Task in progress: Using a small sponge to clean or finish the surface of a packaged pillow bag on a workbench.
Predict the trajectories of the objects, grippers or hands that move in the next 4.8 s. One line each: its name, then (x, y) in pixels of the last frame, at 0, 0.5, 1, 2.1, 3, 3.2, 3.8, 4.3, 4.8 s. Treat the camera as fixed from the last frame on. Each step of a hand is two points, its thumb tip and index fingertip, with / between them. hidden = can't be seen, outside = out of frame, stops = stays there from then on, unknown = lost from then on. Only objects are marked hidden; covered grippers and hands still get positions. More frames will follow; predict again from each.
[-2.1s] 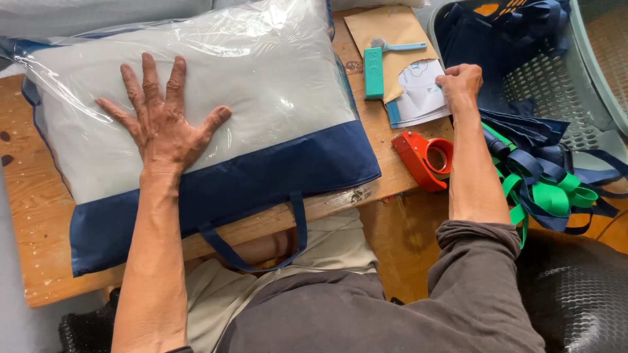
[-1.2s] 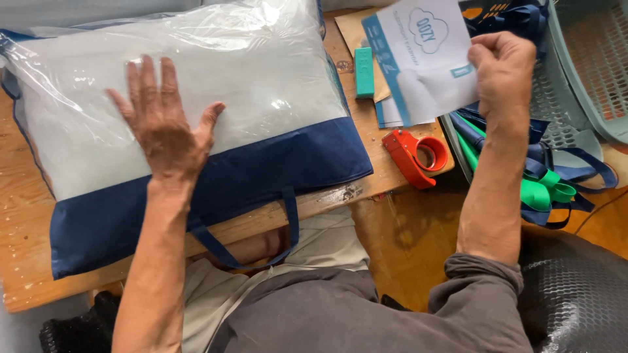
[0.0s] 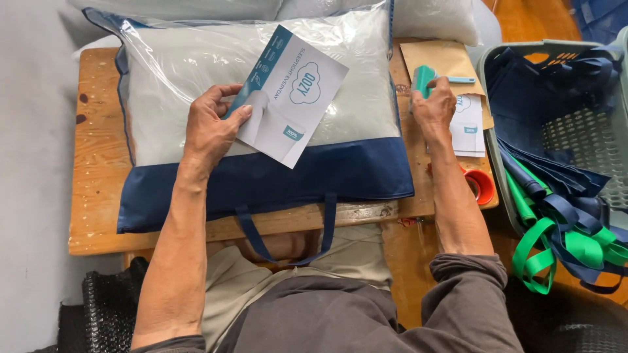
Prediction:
white and teal QOZY label card: (289, 96) (288, 92) (282, 107) (286, 100) (296, 89) (296, 84) (304, 101) (314, 96) (314, 98)
teal block sponge: (422, 82) (238, 94) (269, 24) (329, 51) (285, 86) (295, 79) (338, 48) (310, 88) (305, 114)
left hand: (250, 105)/(244, 84) (251, 111)/(247, 102) (251, 114)/(244, 110) (251, 111)/(243, 104) (270, 102)/(269, 87) (279, 118)/(279, 78) (302, 151)/(304, 123) (307, 154)/(304, 121) (298, 150)/(284, 108)
right hand: (417, 92)/(431, 84) (266, 112)/(255, 93) (293, 44)/(291, 18) (348, 71)/(346, 52) (306, 99)/(296, 81) (323, 93)/(307, 69) (343, 65)/(350, 48) (313, 113)/(317, 88) (297, 139)/(307, 115)

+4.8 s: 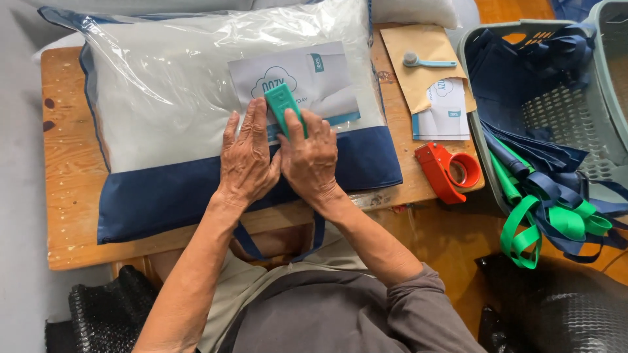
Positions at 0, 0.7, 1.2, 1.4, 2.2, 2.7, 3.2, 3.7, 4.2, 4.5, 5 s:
white and teal QOZY label card: (294, 90) (305, 71) (268, 71) (264, 78) (271, 81) (257, 73) (254, 79) (260, 85) (258, 83) (262, 81) (264, 84)
teal block sponge: (285, 108) (408, 80) (229, 82) (230, 38) (258, 97) (333, 31) (261, 88) (260, 56) (256, 124) (298, 103) (435, 78)
left hand: (282, 145)/(264, 103) (241, 111)/(243, 100) (230, 104)/(223, 90) (232, 107)/(225, 96) (234, 110)/(224, 97) (229, 108)/(207, 89) (232, 90)/(240, 57) (243, 106)/(237, 81) (235, 100)/(238, 79) (236, 100)/(240, 80) (274, 149)/(253, 86)
right hand: (280, 133)/(288, 109) (399, 92)/(416, 84) (249, 93)/(239, 81) (256, 47)/(239, 37) (274, 116)/(267, 102) (334, 51)/(345, 23) (281, 102)/(270, 80) (264, 79)/(268, 56) (274, 140)/(267, 123) (307, 123)/(305, 102) (430, 96)/(440, 82)

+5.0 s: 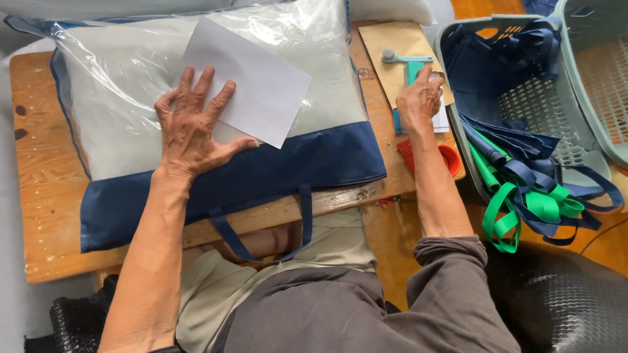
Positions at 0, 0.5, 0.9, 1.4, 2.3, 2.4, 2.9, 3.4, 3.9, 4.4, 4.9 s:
white and teal QOZY label card: (245, 81) (272, 149) (277, 180) (291, 204) (388, 216) (382, 219) (291, 224) (271, 205) (236, 112) (240, 96) (225, 78)
teal block sponge: (414, 74) (415, 93) stops
left hand: (257, 146)/(233, 83) (243, 172)/(260, 154) (266, 184)/(271, 196) (272, 210)/(262, 205) (319, 214)/(313, 201) (320, 218)/(317, 206) (362, 268)/(359, 227) (360, 284)/(367, 255) (353, 292)/(364, 266) (342, 292)/(353, 284) (333, 296)/(346, 294)
right hand: (411, 91)/(419, 77) (355, 121)/(371, 102) (351, 164)/(327, 158) (351, 215)/(349, 202) (398, 223)/(402, 218) (391, 229)/(395, 220) (320, 225)/(309, 236) (282, 186)/(279, 182) (277, 172)/(271, 169) (307, 176)/(300, 175) (294, 178)/(285, 177)

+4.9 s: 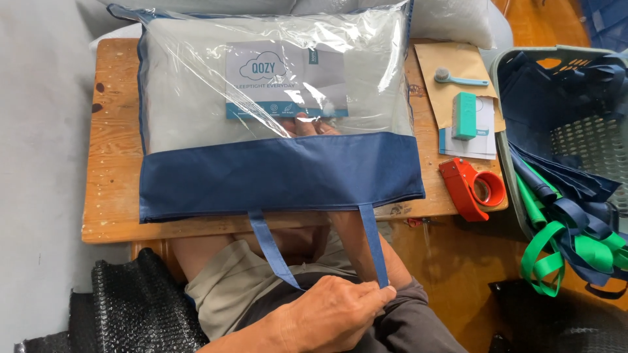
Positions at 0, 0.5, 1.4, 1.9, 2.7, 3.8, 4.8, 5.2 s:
left hand: (364, 305)/(378, 306) (320, 274)/(336, 252) (235, 211)/(226, 195) (223, 221)/(226, 209) (134, 212)/(133, 214) (131, 214)/(128, 221) (154, 205)/(153, 210) (152, 207)/(153, 213)
right hand: (332, 184)/(324, 181) (364, 217)/(360, 221) (356, 170)/(392, 144) (353, 177)/(380, 156) (146, 215)/(144, 211) (176, 213)/(174, 212) (235, 209)/(235, 208) (250, 208)/(248, 206)

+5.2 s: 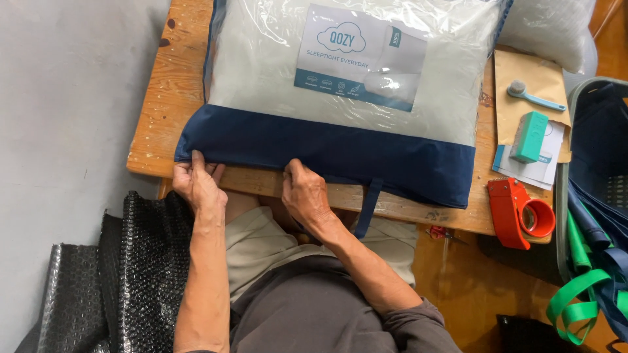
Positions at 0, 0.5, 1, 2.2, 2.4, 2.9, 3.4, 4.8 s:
left hand: (195, 152)/(194, 158) (283, 153)/(271, 156) (275, 160)/(269, 164) (275, 158)/(266, 162) (272, 156)/(264, 160) (291, 164)/(260, 165) (366, 162)/(350, 169) (353, 167)/(340, 175)
right hand: (289, 176)/(288, 174) (289, 180)/(293, 180) (288, 175)/(294, 170) (335, 177)/(339, 179) (365, 179)/(368, 182) (384, 187)/(387, 183) (378, 185)/(372, 183) (459, 204)/(458, 208)

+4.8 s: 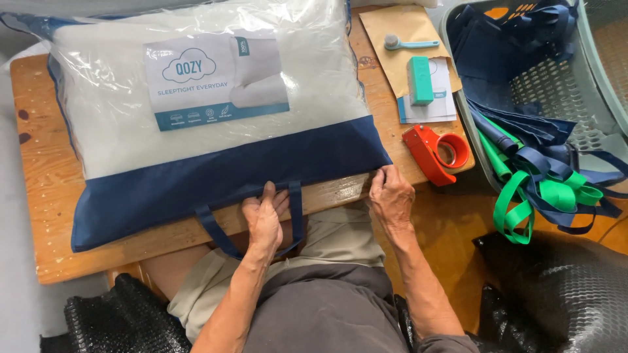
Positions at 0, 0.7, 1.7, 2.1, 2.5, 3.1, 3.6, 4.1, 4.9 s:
teal block sponge: (421, 79) (421, 79) (418, 71) (335, 13) (260, 22) (153, 34) outside outside (286, 0)
pillow in clear and navy bag: (214, 116) (210, 105) (207, 122) (210, 129) (207, 130) (204, 130) stops
left hand: (271, 181)/(267, 190) (101, 174)/(85, 195) (213, 120)/(157, 58) (259, 128)/(216, 75) (260, 138)/(214, 89) (262, 143)/(212, 95) (267, 142)/(220, 94) (265, 142)/(216, 94) (266, 138)/(200, 90)
right hand: (382, 171)/(382, 174) (360, 123)/(368, 104) (412, 88)/(429, 77) (334, 38)/(343, 14) (267, 41)/(273, 31) (173, 47)/(166, 32) (330, 6)/outside (347, 19)/outside (287, 17)/outside

